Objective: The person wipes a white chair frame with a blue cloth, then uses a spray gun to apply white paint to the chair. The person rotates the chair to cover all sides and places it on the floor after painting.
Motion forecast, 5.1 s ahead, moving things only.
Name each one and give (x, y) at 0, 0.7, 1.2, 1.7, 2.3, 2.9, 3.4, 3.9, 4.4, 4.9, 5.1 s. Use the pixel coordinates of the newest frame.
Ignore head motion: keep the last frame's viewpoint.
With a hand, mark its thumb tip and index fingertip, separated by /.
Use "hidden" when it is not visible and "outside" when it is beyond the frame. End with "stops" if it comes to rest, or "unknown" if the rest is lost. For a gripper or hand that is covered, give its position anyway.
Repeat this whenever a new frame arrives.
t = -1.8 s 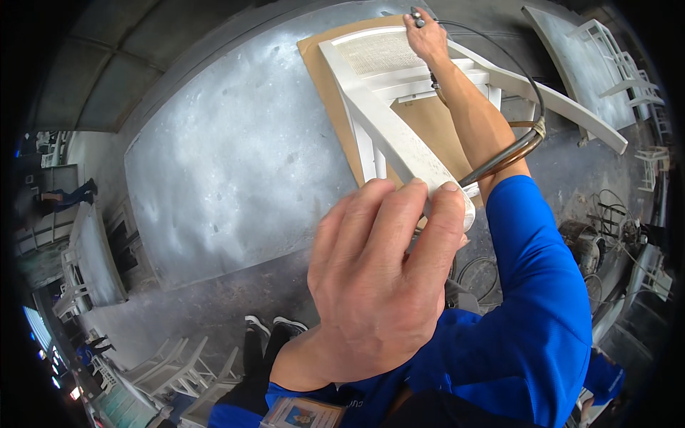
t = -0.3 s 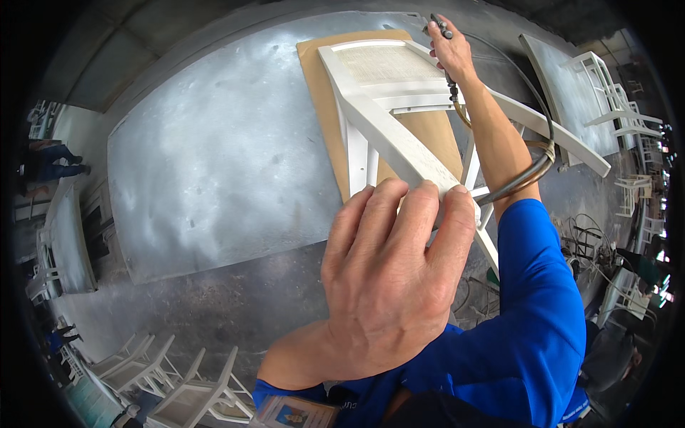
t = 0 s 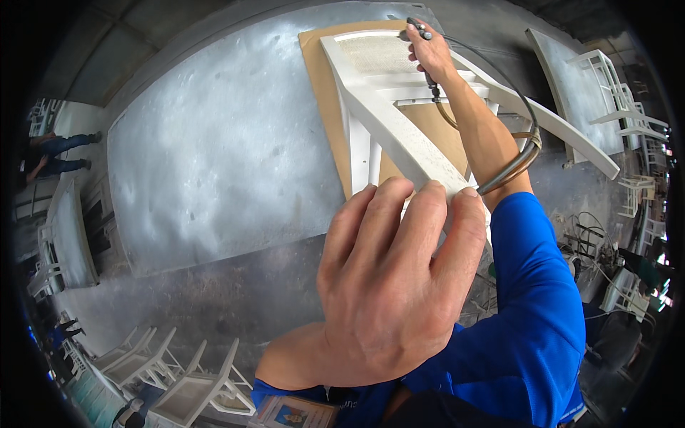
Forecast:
white wooden chair frame: (412, 128) (403, 118) (399, 118) (410, 121) (400, 133) (487, 218) (469, 204) (472, 209) (468, 228) (468, 236) (470, 241)
metal spray gun with hoses: (422, 35) outside outside (415, 38) (439, 30) (532, 202) (547, 224) (561, 264) (565, 281) (524, 311) (527, 275)
left hand: (462, 231)/(461, 205) (461, 231)/(462, 209) (461, 230)/(458, 207) (457, 249)/(467, 201) (457, 228)/(457, 200) (414, 182)/(399, 146) (369, 140)/(352, 112) (373, 135)/(356, 110) (410, 138)/(391, 114) (418, 146)/(401, 122) (420, 154)/(403, 129)
right hand: (407, 27)/(412, 23) outside outside (401, 32)/(406, 26) (424, 22)/(435, 18) (523, 209)/(529, 176) (545, 232)/(550, 197) (558, 269)/(570, 239) (562, 286)/(571, 251) (519, 312)/(533, 289) (522, 278)/(536, 252)

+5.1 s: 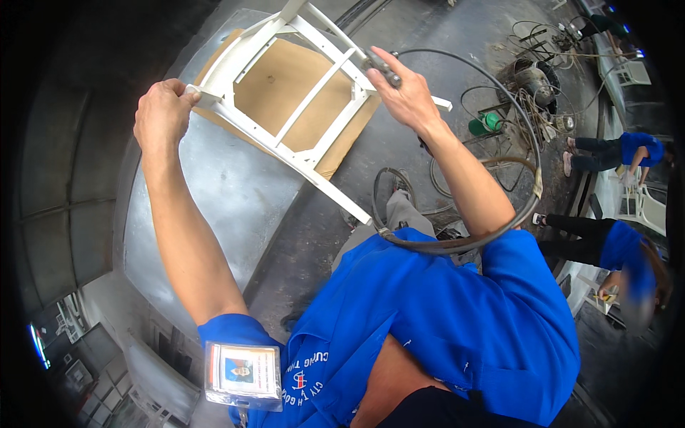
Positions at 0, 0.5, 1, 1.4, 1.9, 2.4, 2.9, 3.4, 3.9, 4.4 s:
white wooden chair frame: (296, 93) (289, 95) (293, 94) (313, 88) (311, 90) (316, 84) (287, 98) (276, 114) (279, 110) (284, 111)
metal spray gun with hoses: (382, 68) (368, 45) (366, 45) (413, 107) (411, 115) (474, 89) (426, 4) (428, 26) outside (431, 32)
left hand: (194, 94)/(186, 94) (197, 92)/(188, 93) (194, 94)/(183, 96) (181, 99)/(171, 98) (172, 99)/(162, 99) (176, 101)/(161, 104) (143, 164)/(130, 166) (133, 192)/(123, 192) (140, 191)/(130, 192) (140, 188)/(130, 189)
right hand: (369, 72)/(374, 51) (350, 48)/(359, 26) (352, 49)/(361, 29) (402, 105)/(410, 89) (405, 116)/(409, 102) (471, 88)/(466, 70) outside (429, 21)/(413, 24) outside (432, 30)/(417, 30)

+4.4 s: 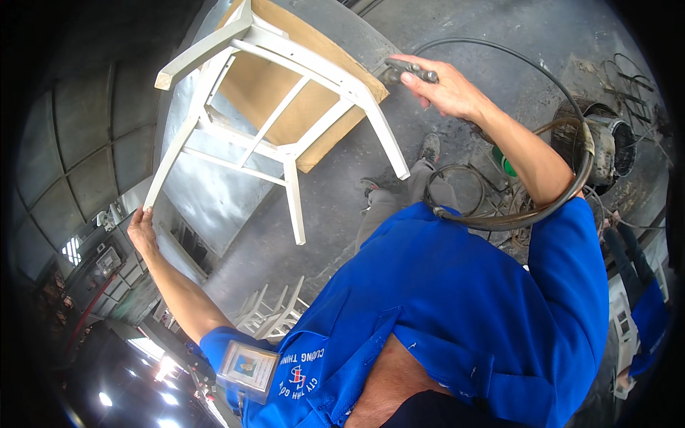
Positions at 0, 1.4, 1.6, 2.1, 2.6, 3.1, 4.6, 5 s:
white wooden chair frame: (271, 105) (255, 145) (257, 176) (263, 195) (279, 152) (286, 132) (279, 136) (265, 160)
metal spray gun with hoses: (408, 73) (281, 175) (320, 215) (326, 229) (370, 210) (340, 220) (371, 212) (341, 230)
left hand: (149, 208)/(144, 204) (152, 189)/(144, 187) (162, 201)/(154, 203) (177, 205)/(168, 205) (164, 184)/(155, 180) (153, 181)/(147, 179) (153, 182)/(147, 178) (162, 187)/(152, 179)
right hand: (400, 77)/(392, 61) (255, 194)/(260, 143) (300, 226)/(301, 183) (318, 238)/(318, 212) (357, 214)/(368, 191) (332, 228)/(331, 207) (361, 216)/(368, 196) (334, 234)/(333, 215)

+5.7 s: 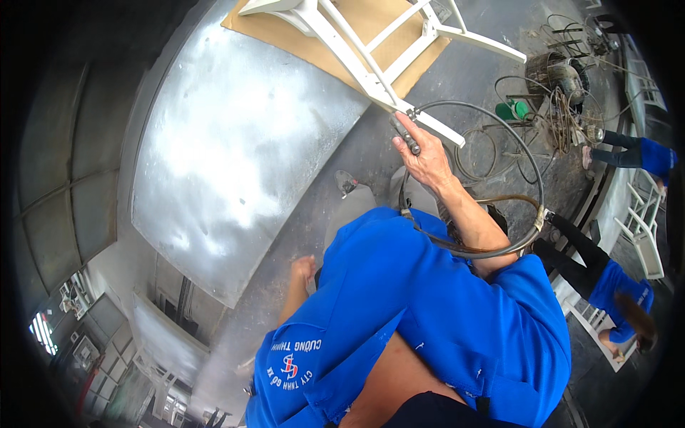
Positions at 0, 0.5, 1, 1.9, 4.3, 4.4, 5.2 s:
metal spray gun with hoses: (405, 133) (365, 86) (389, 145) outside (389, 144) (391, 144) (470, 158)
left hand: (313, 256)/(313, 259) (280, 223)/(279, 222) (291, 246)/(290, 246) (302, 234)/(304, 240) (279, 247)/(280, 246) (278, 246)/(279, 245) (327, 214)/(323, 213)
right hand: (394, 139)/(397, 112) (351, 98)/(357, 61) (375, 149)/(385, 115) unknown

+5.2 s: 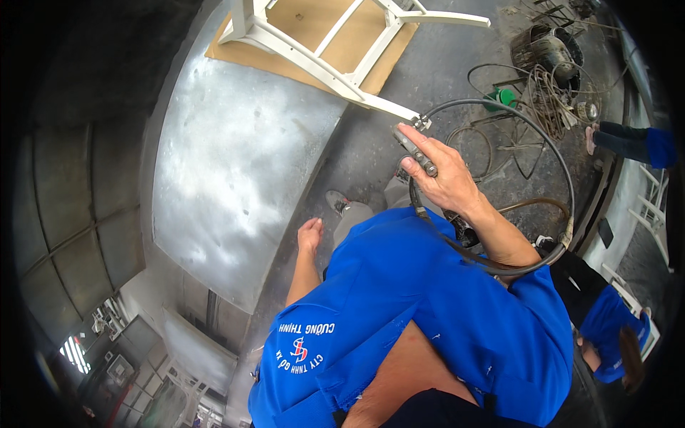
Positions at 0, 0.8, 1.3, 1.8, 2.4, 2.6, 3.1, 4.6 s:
metal spray gun with hoses: (414, 152) (441, 74) (448, 63) (497, 8) outside outside hidden outside
left hand: (321, 220)/(319, 219) (315, 211)/(316, 213) (337, 144)/(334, 145) (406, 144)/(403, 149) (410, 140)/(406, 145) (414, 140)/(409, 145) (416, 143)/(409, 149) (395, 167)/(390, 173)
right hand: (407, 162)/(403, 129) (430, 75)/(432, 55) (440, 66)/(431, 47) (497, 15)/outside outside outside unknown

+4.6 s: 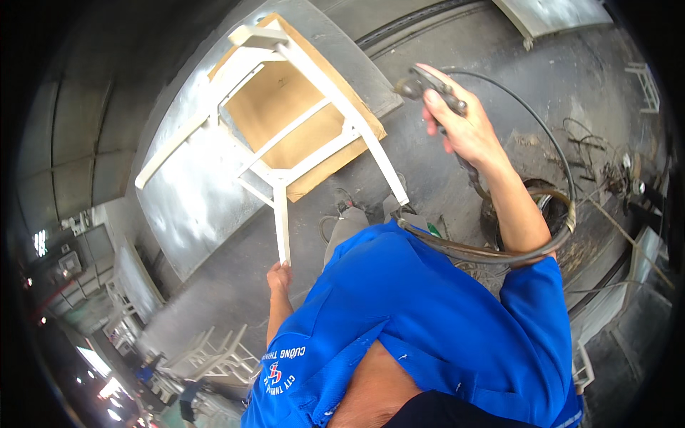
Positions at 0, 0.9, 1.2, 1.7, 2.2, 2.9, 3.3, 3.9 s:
white wooden chair frame: (280, 120) (278, 124) (265, 138) (253, 147) (253, 142) (253, 139) (248, 146) (252, 155)
metal spray gun with hoses: (431, 92) (411, 144) (350, 181) (321, 198) (271, 151) (248, 160) (203, 172) (284, 190)
left hand: (287, 261)/(285, 261) (285, 264)/(283, 263) (291, 260)/(291, 259) (304, 255)/(301, 254) (308, 252)/(306, 251) (308, 248)/(307, 248) (302, 249)/(301, 250) (302, 252)/(301, 251)
right hand: (423, 91)/(416, 67) (399, 155)/(399, 124) (338, 190)/(342, 157) (307, 202)/(318, 171) (257, 158)/(265, 125) (236, 170)/(239, 135) (194, 186)/(194, 151) (271, 204)/(277, 165)

